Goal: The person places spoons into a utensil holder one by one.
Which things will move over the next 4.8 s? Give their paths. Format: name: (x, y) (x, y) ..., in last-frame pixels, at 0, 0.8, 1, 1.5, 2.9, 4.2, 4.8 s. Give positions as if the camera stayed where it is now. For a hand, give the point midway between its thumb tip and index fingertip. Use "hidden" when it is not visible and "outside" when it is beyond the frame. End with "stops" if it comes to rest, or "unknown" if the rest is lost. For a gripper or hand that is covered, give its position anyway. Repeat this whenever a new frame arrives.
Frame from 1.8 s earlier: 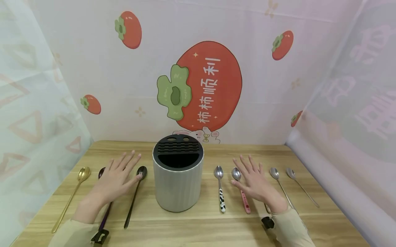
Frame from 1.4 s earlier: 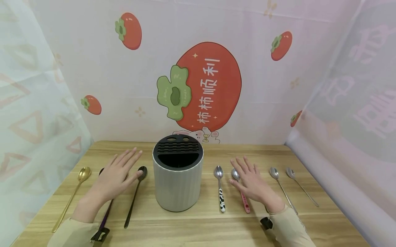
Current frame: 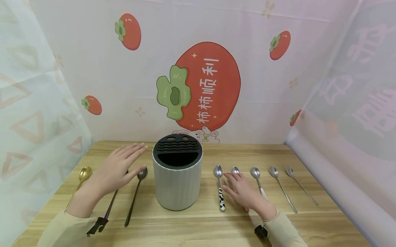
left hand: (145, 158) (149, 154) (151, 153) (155, 153) (163, 156) stops
right hand: (223, 181) (222, 185) (221, 186) (221, 188) stops

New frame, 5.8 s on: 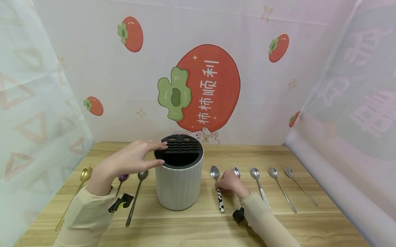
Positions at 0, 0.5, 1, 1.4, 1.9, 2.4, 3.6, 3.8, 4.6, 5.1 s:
spoon with black-and-white cow-print handle: (218, 189) (217, 188) (217, 187) (217, 186) (217, 182) (216, 175) (216, 162) (216, 160) (215, 149) (213, 141)
right hand: (217, 189) (217, 189) (217, 188) (216, 186) (216, 180) (216, 173) (217, 159) (217, 157) (216, 146) (213, 139)

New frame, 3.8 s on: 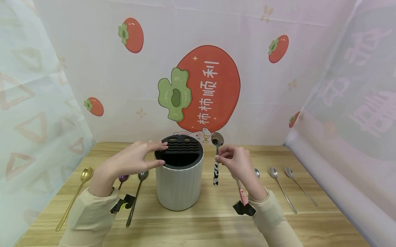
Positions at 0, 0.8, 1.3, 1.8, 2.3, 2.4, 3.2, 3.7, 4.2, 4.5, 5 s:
spoon with black-and-white cow-print handle: (217, 161) (215, 149) (213, 142) (211, 135) (208, 130) (206, 130) (199, 133) (198, 137) (199, 140) (198, 142) (197, 146)
right hand: (217, 158) (216, 146) (213, 139) (211, 132) (207, 128) (206, 128) (199, 130) (199, 134) (199, 136) (199, 138) (199, 142)

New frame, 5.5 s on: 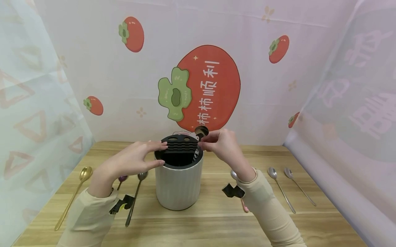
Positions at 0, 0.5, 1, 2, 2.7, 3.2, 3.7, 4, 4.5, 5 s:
right hand: (199, 145) (200, 148) (208, 146) (223, 158) (232, 168) (237, 176) (240, 183) (240, 186) stops

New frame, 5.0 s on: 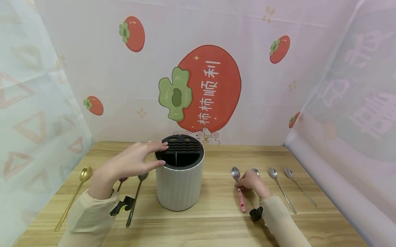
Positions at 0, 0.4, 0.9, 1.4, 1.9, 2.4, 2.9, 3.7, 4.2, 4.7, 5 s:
spoon with pink patterned handle: (239, 189) (239, 189) (238, 187) (237, 185) (234, 182) (232, 179) (231, 175) (229, 169) (227, 162) (225, 157) (224, 154)
right hand: (238, 188) (237, 187) (237, 187) (236, 183) (232, 178) (230, 175) (228, 171) (227, 165) (227, 159) (225, 154) (223, 150)

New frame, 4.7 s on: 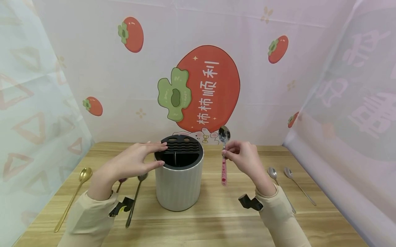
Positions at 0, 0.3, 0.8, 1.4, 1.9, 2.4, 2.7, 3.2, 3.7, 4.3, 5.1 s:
spoon with pink patterned handle: (224, 157) (223, 154) (218, 149) (214, 142) (212, 137) (210, 133) (208, 131) (203, 129) (199, 131) (198, 135) (197, 140)
right hand: (224, 153) (222, 150) (218, 146) (215, 139) (212, 135) (210, 130) (208, 128) (203, 126) (200, 128) (198, 132) (196, 137)

